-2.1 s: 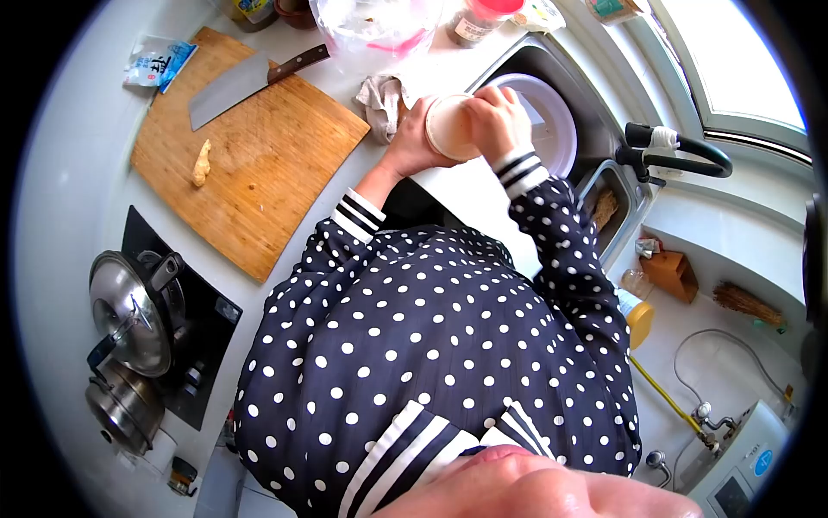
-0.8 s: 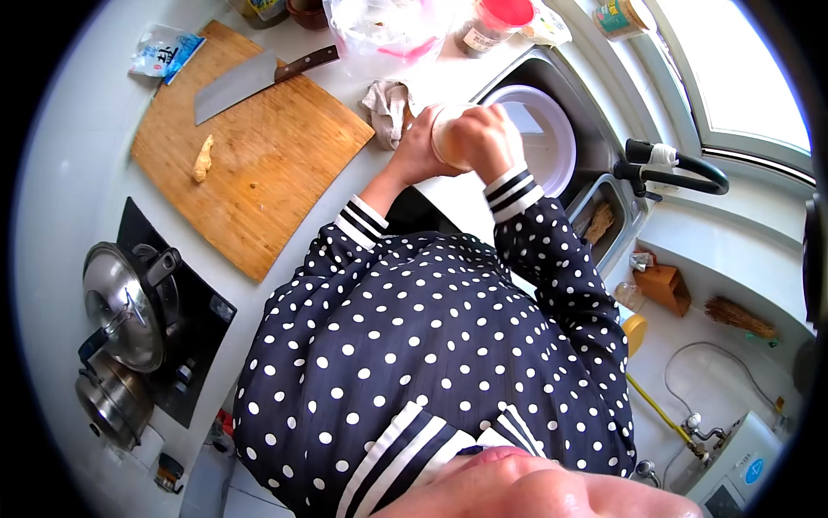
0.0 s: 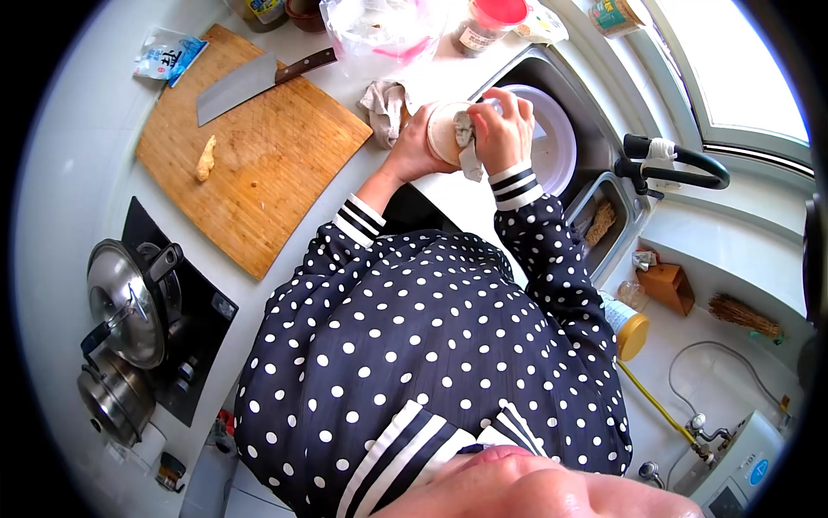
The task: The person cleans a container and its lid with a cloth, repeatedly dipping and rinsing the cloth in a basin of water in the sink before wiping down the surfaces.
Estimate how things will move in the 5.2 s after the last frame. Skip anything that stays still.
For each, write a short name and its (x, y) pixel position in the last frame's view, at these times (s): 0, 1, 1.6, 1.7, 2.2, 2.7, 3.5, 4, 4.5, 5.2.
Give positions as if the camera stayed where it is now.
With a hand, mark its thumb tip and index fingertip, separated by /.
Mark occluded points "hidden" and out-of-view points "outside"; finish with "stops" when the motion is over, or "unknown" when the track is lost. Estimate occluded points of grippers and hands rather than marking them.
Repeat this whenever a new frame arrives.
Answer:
right hand: (477, 116)/(472, 110) (440, 146)/(438, 143) (438, 138)/(438, 140) (438, 133)/(438, 135) (440, 139)/(435, 137) (436, 131)/(432, 129) (455, 155)/(447, 155) (447, 153)/(438, 150) (449, 158)/(440, 154) (488, 135)/(485, 133)

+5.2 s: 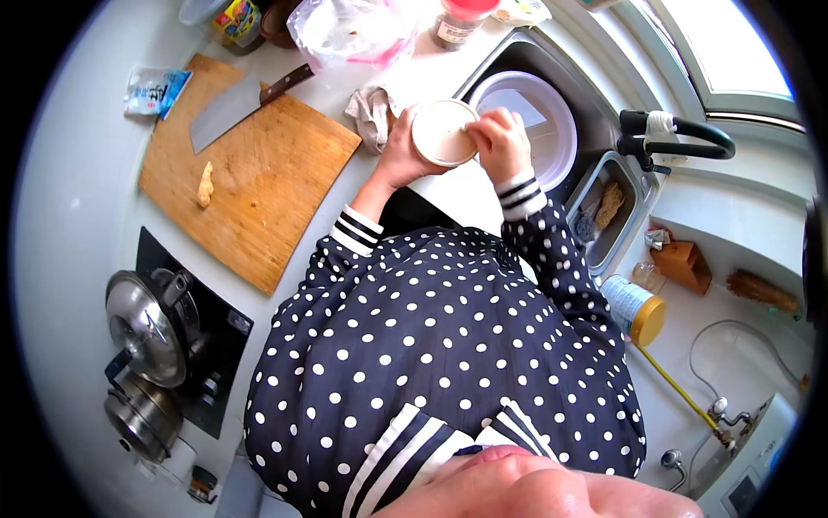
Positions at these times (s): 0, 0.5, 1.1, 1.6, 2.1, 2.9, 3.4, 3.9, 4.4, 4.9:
right hand: (473, 131)/(469, 129) (477, 133)/(475, 133) (475, 158)/(475, 158) (475, 142)/(477, 146) (485, 135)/(485, 141) (479, 150)/(482, 158) (486, 151)/(479, 148) (428, 128)/(425, 123) (441, 154)/(437, 151) (507, 118)/(502, 115)

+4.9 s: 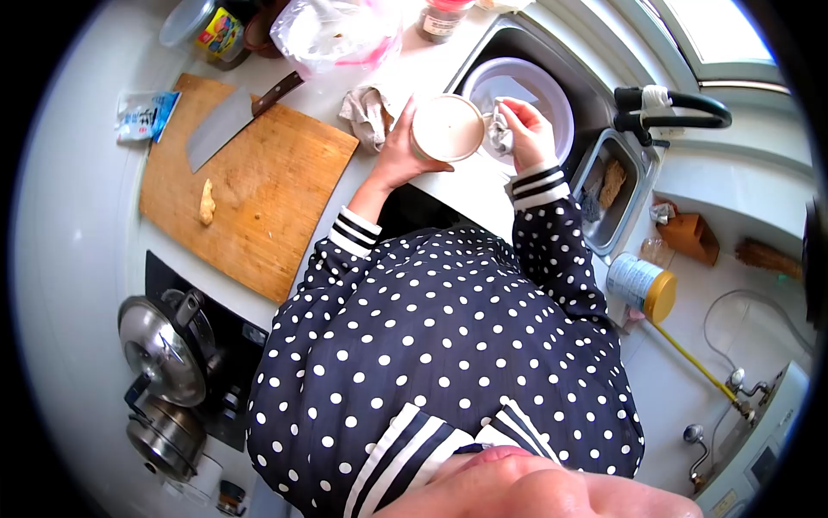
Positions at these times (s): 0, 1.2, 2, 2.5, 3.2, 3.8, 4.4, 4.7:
round container with beige lid: (448, 128) (467, 133) (440, 122) (435, 122) (439, 124) (445, 126) (444, 125) (437, 126)
small white wiping cloth: (498, 132) (440, 137) (472, 159) (473, 155) (476, 136) stops
left hand: (451, 169)/(415, 93) (438, 121)/(427, 111) (468, 157)/(476, 148) (469, 145)/(476, 136) (472, 133)/(484, 121) (481, 136)/(483, 130) (470, 138)/(483, 128) (470, 135)/(485, 126)
right hand: (501, 106)/(495, 103) (453, 184)/(448, 159) (436, 149)/(466, 105) (431, 151)/(458, 104) (433, 152)/(454, 102) (438, 154)/(462, 102) (438, 153)/(461, 105) (433, 160)/(453, 107)

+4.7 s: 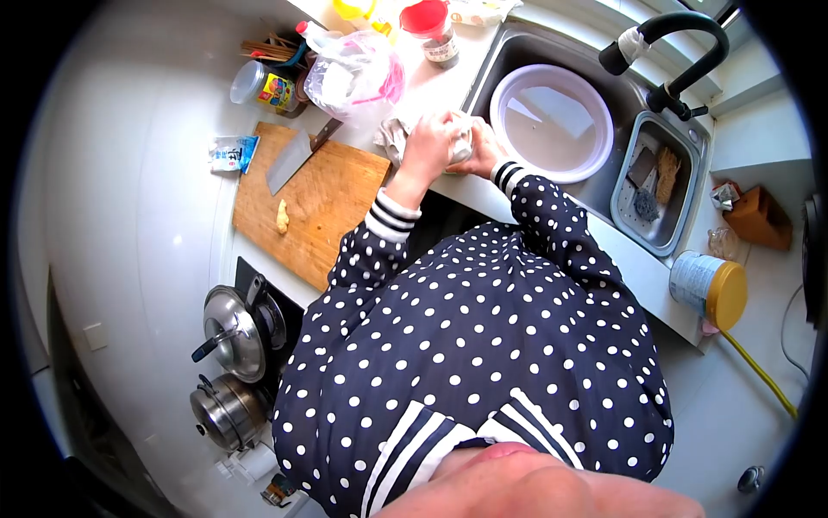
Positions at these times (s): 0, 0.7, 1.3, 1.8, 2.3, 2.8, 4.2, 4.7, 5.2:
small white wiping cloth: (461, 139) (459, 157) (454, 161) (455, 156) (452, 159) (464, 133) (455, 162) (415, 153) (416, 146)
left hand: (455, 136)/(467, 125) (456, 158)/(467, 146) (453, 161)/(466, 150) (454, 154)/(468, 143) (450, 157)/(464, 148) (462, 123)/(466, 116) (443, 151)/(451, 139) (415, 144)/(422, 132) (416, 144)/(421, 133)

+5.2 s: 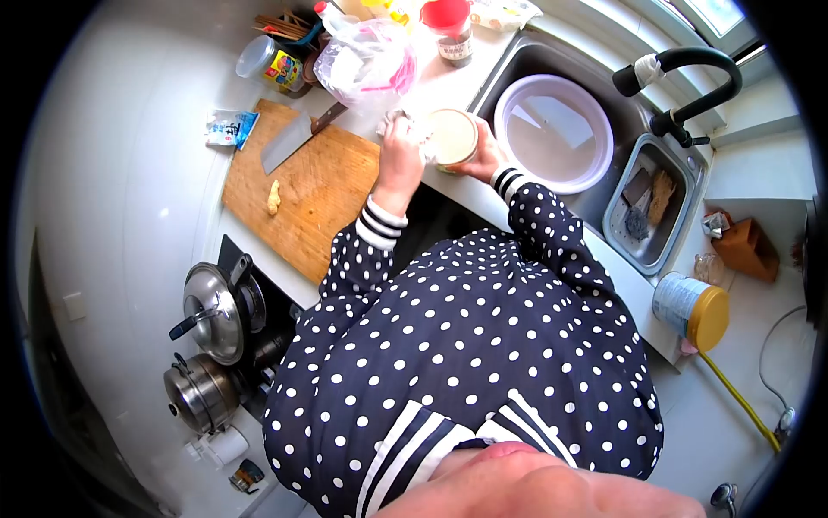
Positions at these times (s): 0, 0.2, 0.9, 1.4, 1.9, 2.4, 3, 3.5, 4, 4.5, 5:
small white wiping cloth: (422, 140) (420, 144) (421, 143) (421, 151) (458, 144) (430, 158) (411, 145) (459, 125) (459, 132) (457, 138) (454, 138)
left hand: (422, 138)/(429, 127) (421, 139)/(428, 131) (420, 138)/(431, 128) (420, 144)/(429, 136) (447, 132)/(446, 116) (455, 174)/(412, 116) (456, 163)/(433, 124) (468, 162)/(435, 116) (429, 146)/(424, 122) (423, 134)/(425, 128) (445, 159)/(434, 122)
right hand: (447, 166)/(464, 116) (447, 166)/(465, 115) (446, 164)/(464, 112) (446, 166)/(462, 114) (478, 144)/(489, 108) (443, 166)/(429, 149) (422, 157)/(406, 144) (473, 130)/(462, 114) (462, 129)/(462, 121) (461, 138)/(464, 129) (459, 137)/(458, 133)

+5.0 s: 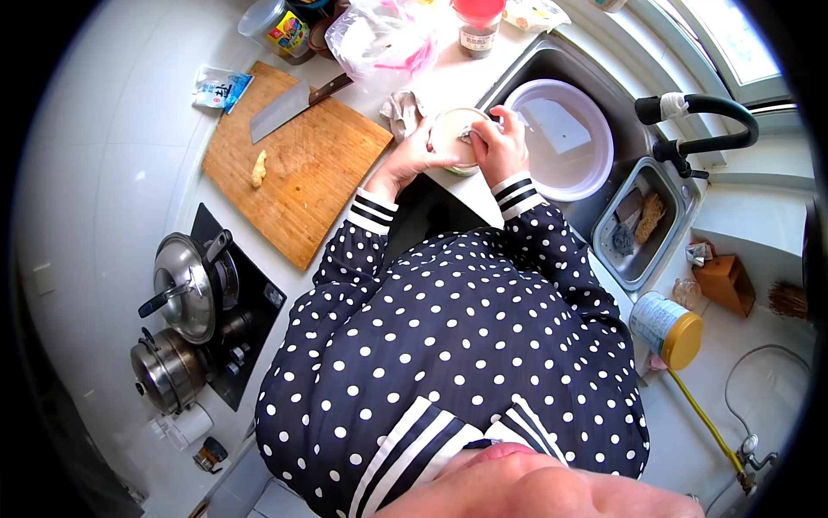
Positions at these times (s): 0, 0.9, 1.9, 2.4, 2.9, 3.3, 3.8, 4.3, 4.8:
round container with beige lid: (459, 140) (458, 139) (474, 145) (482, 146) stops
small white wiping cloth: (470, 133) (467, 122) (502, 153) (497, 161) (494, 170) (510, 132) (504, 161) hidden hidden
left hand: (457, 153)/(448, 112) (460, 173)/(451, 101) (458, 176)/(461, 113) (488, 180)/(474, 111) (472, 176)/(484, 114) stops
right hand: (475, 133)/(475, 129) (468, 120)/(474, 113) (507, 162)/(509, 151) (504, 172)/(503, 150) (502, 170)/(500, 158) (506, 141)/(508, 139) (510, 163)/(506, 153) (507, 181)/(497, 167) (507, 177)/(501, 167)

